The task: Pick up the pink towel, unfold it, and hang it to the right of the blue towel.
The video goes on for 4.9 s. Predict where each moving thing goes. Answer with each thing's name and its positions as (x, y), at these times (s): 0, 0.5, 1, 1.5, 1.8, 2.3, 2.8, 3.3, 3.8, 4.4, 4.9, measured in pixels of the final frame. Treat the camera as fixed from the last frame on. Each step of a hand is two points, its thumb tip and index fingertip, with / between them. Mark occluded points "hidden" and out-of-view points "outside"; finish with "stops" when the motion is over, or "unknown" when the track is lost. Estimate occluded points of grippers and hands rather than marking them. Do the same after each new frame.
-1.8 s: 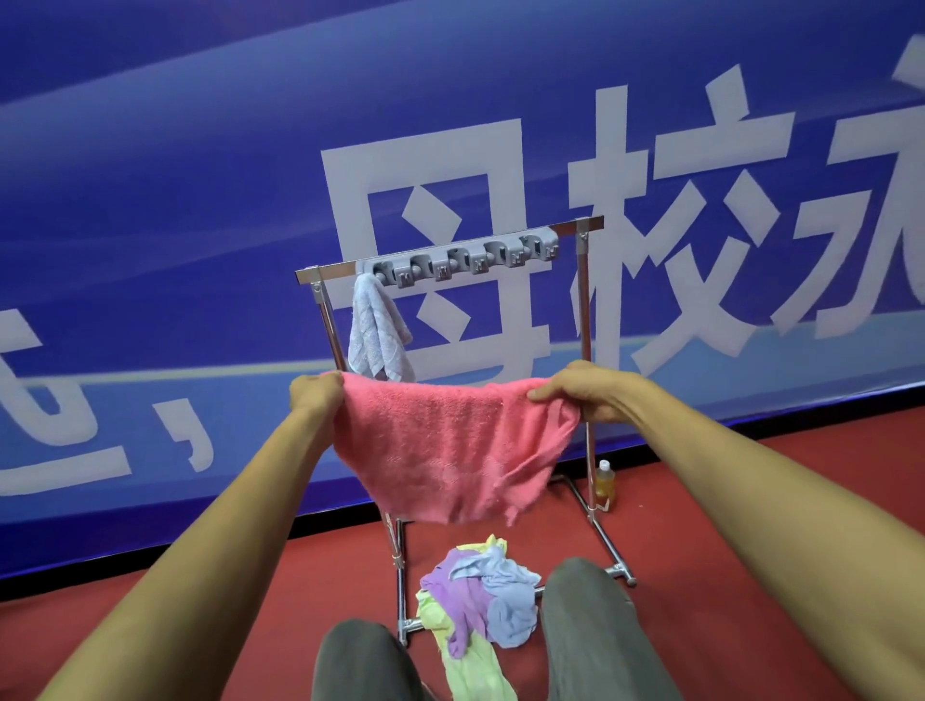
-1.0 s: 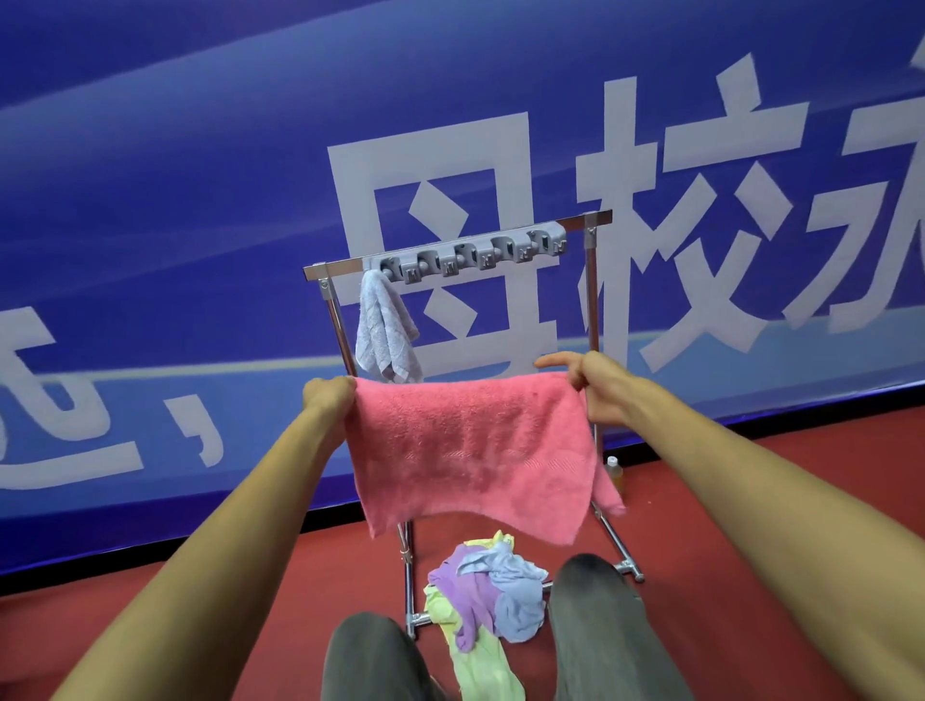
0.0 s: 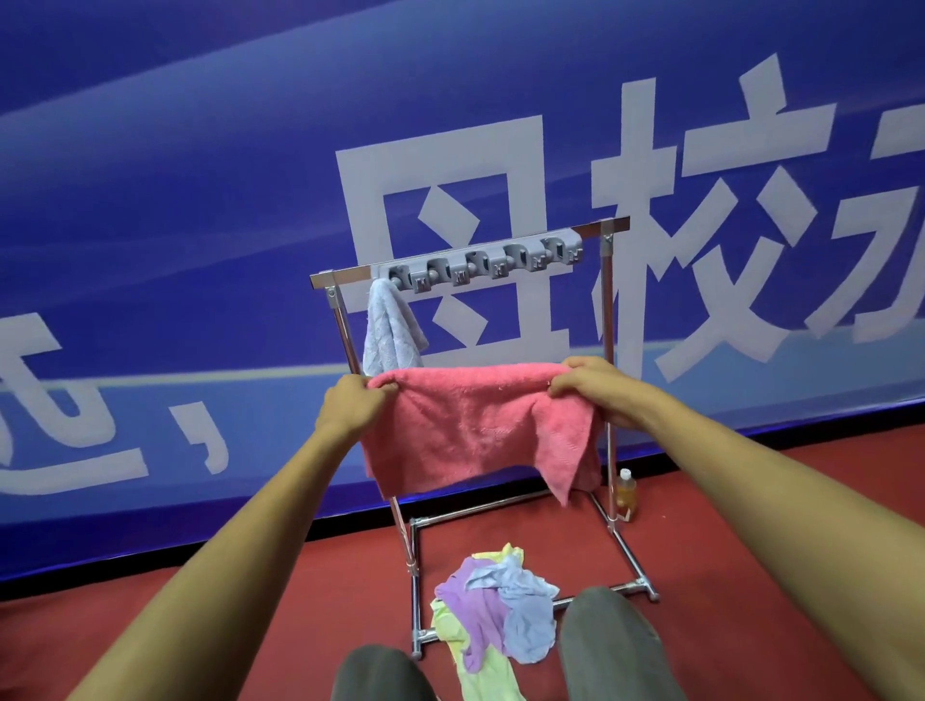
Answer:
pink towel: (480, 422) (465, 375) (446, 330) (435, 292) (438, 328) (439, 348) (446, 354) (438, 351) (436, 338) (439, 325) (439, 325)
left hand: (393, 385)/(384, 405) (376, 319)/(380, 328) (370, 277)/(373, 280) (384, 257)/(376, 228) (408, 278)/(414, 259) (418, 335)/(413, 338) (444, 344)/(440, 349) (421, 356)/(431, 357) (430, 364)/(426, 373) (461, 345)/(461, 343) (496, 495)/(495, 493)
right hand: (551, 394)/(555, 386) (495, 315)/(490, 307) (462, 260)/(462, 257) (459, 244)/(435, 214) (445, 289)/(441, 285) (446, 297)/(434, 269) (444, 303)/(430, 275) (451, 314)/(435, 282) (452, 331)/(444, 306) (472, 353)/(471, 335) (504, 497)/(506, 474)

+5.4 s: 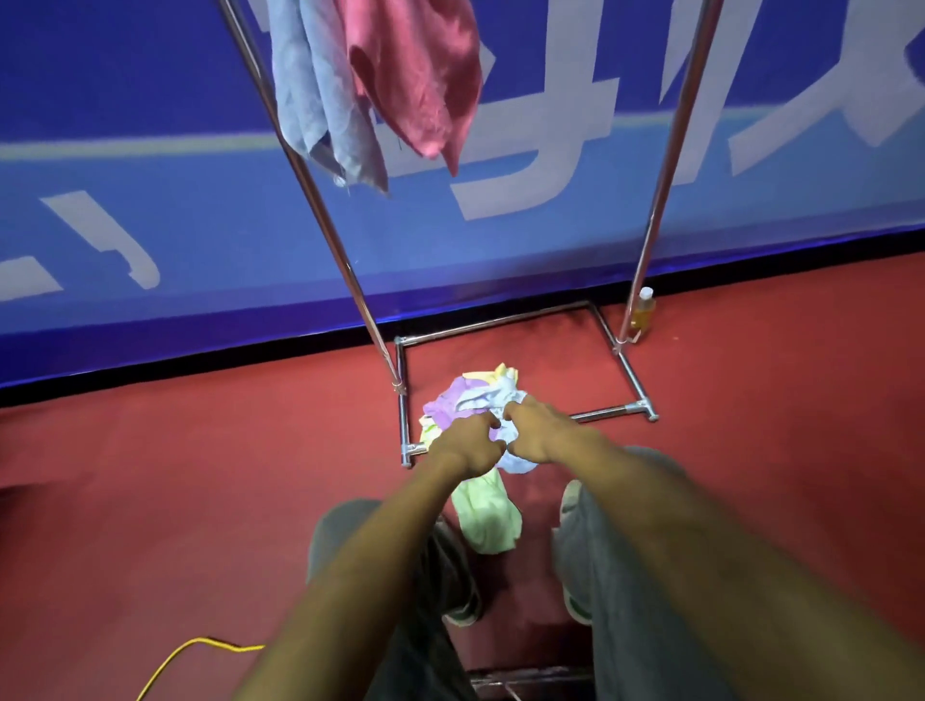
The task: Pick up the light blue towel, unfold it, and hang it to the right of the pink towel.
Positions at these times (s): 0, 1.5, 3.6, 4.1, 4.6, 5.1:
light blue towel: (502, 409) (502, 409) (481, 205) (456, 209) (438, 306) (456, 204)
left hand: (497, 440)/(494, 433) (495, 432)/(496, 415) outside outside/(407, 25) outside/(512, 31) outside
right hand: (510, 445)/(511, 418) (503, 435)/(504, 425) (485, 178)/(468, 206) outside/(493, 140) (465, 126)/(422, 192) (486, 150)/(497, 210)

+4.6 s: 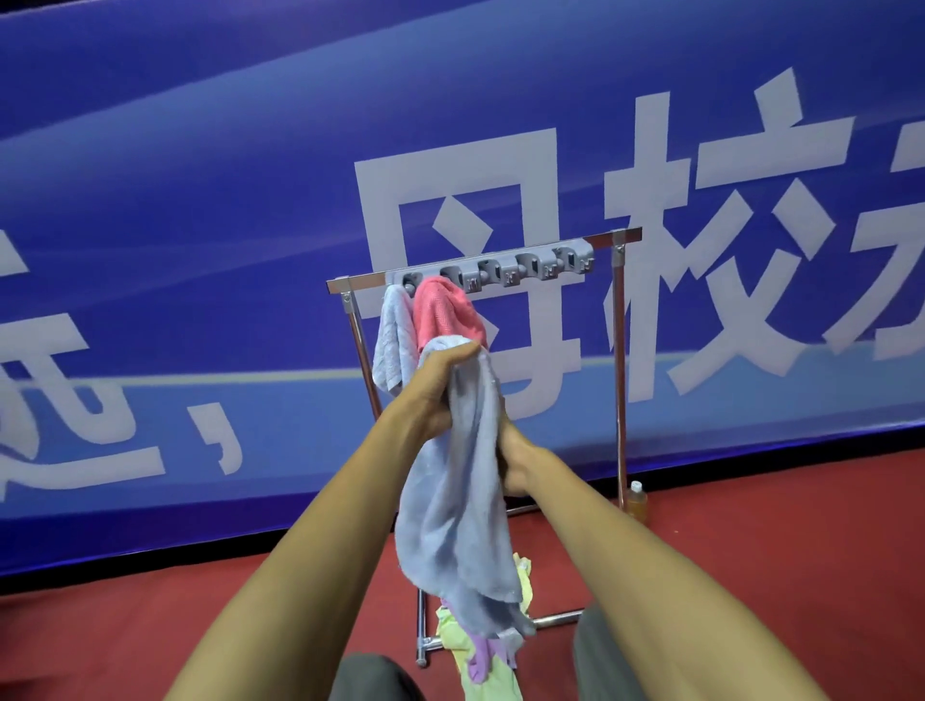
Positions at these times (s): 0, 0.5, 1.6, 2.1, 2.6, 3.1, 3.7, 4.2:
light blue towel: (460, 484) (471, 423) (474, 448) (494, 473) (483, 457) (480, 459) (482, 457) (492, 485)
left hand: (491, 348)/(492, 367) (477, 335)/(480, 339) (438, 393)/(430, 406) (462, 396)/(450, 407) (396, 370)/(383, 398) (382, 386)/(383, 392) (375, 388)/(378, 392) (400, 382)/(394, 392)
right hand: (475, 393)/(454, 419) (485, 403)/(493, 428) (488, 362)/(492, 368) (515, 364)/(513, 372) (527, 360)/(542, 361) (559, 367)/(563, 358) (572, 358)/(573, 350) (577, 356)/(579, 351)

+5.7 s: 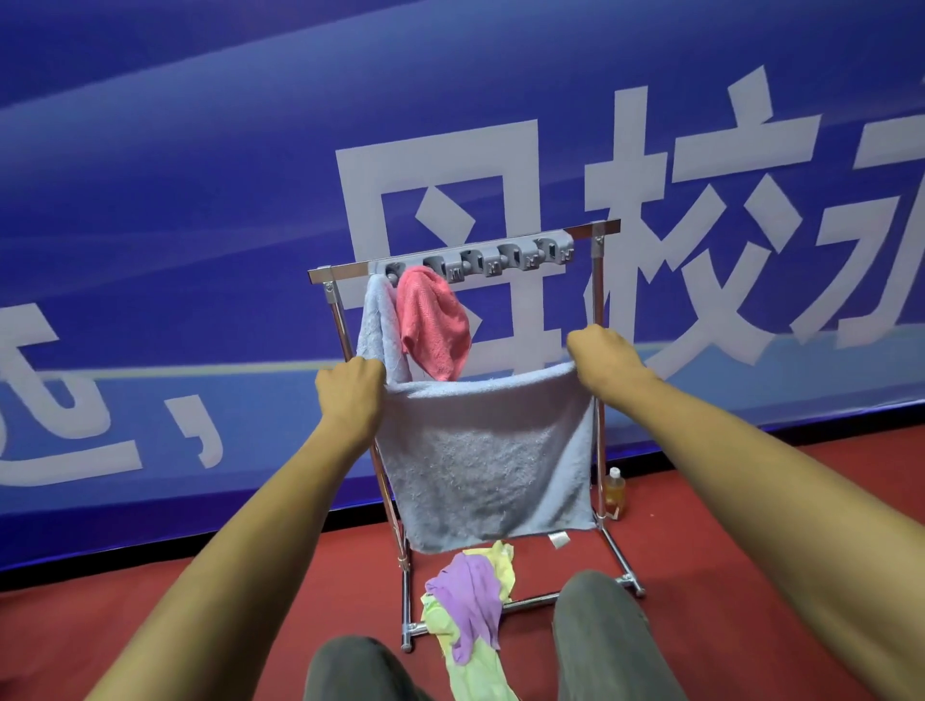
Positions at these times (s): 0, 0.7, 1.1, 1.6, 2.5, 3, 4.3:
light blue towel: (488, 460) (491, 460) (490, 482) (485, 444) (470, 411) (479, 488) (493, 475)
left hand: (353, 396)/(367, 395) (383, 390)/(392, 395) (365, 378)/(374, 385) (371, 374)/(383, 375) (396, 348)/(388, 354) (415, 403)/(418, 418) (400, 418)/(412, 420)
right hand: (605, 359)/(587, 359) (538, 370)/(544, 396) (543, 425)/(548, 422) (517, 392)/(514, 404) (559, 332)/(560, 347) (531, 385)/(531, 402) (553, 414)/(561, 411)

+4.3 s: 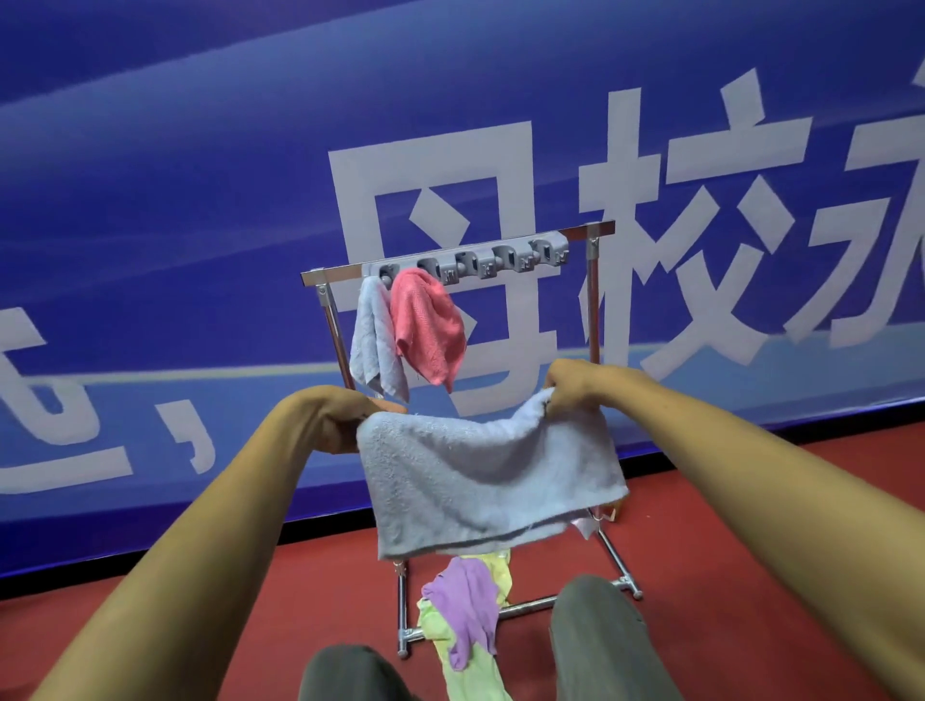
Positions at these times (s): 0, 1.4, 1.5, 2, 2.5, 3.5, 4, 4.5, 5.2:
light blue towel: (488, 480) (455, 373) (451, 358) (458, 319) (449, 287) (452, 324) (466, 349) (465, 336) (462, 319)
left hand: (394, 422)/(406, 425) (374, 317)/(380, 331) (381, 305)/(383, 316) (386, 263)/(388, 274) (396, 245)/(407, 239) (422, 304)/(420, 298) (434, 297)/(437, 296) (449, 322)/(453, 326) (444, 333)/(446, 310)
right hand: (549, 417)/(556, 414) (495, 295)/(495, 306) (482, 286)/(487, 298) (481, 255)/(497, 259) (482, 262)/(458, 231) (467, 293)/(460, 270) (462, 304)/(462, 298) (457, 313)/(461, 293) (474, 344)/(466, 316)

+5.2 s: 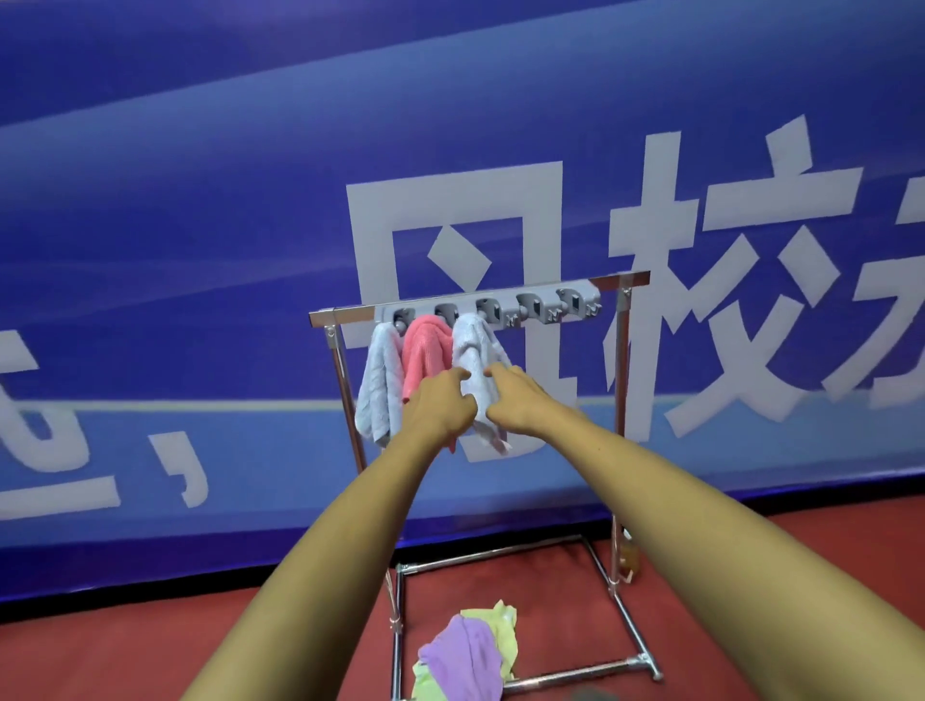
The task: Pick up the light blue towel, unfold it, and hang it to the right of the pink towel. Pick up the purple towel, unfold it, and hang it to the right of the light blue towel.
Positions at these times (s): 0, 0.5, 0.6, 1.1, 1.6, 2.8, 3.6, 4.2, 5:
purple towel: (464, 658) (464, 658) (464, 658) (464, 658) (464, 658) (450, 651) (463, 584) (500, 590) (496, 544)
left hand: (464, 401)/(466, 371) (481, 584)/(483, 568) (475, 606)/(482, 589) (466, 669)/(462, 659) (463, 683)/(460, 675) (470, 621)/(479, 616) (461, 464)/(463, 475) (461, 360)/(460, 415) (497, 412)/(497, 417)
right hand: (496, 413)/(488, 377) (480, 590)/(477, 560) (482, 611)/(475, 582) (477, 686)/(483, 670) outside (472, 640)/(472, 626) (469, 462)/(471, 450) (466, 427)/(472, 428) (471, 367)/(471, 387)

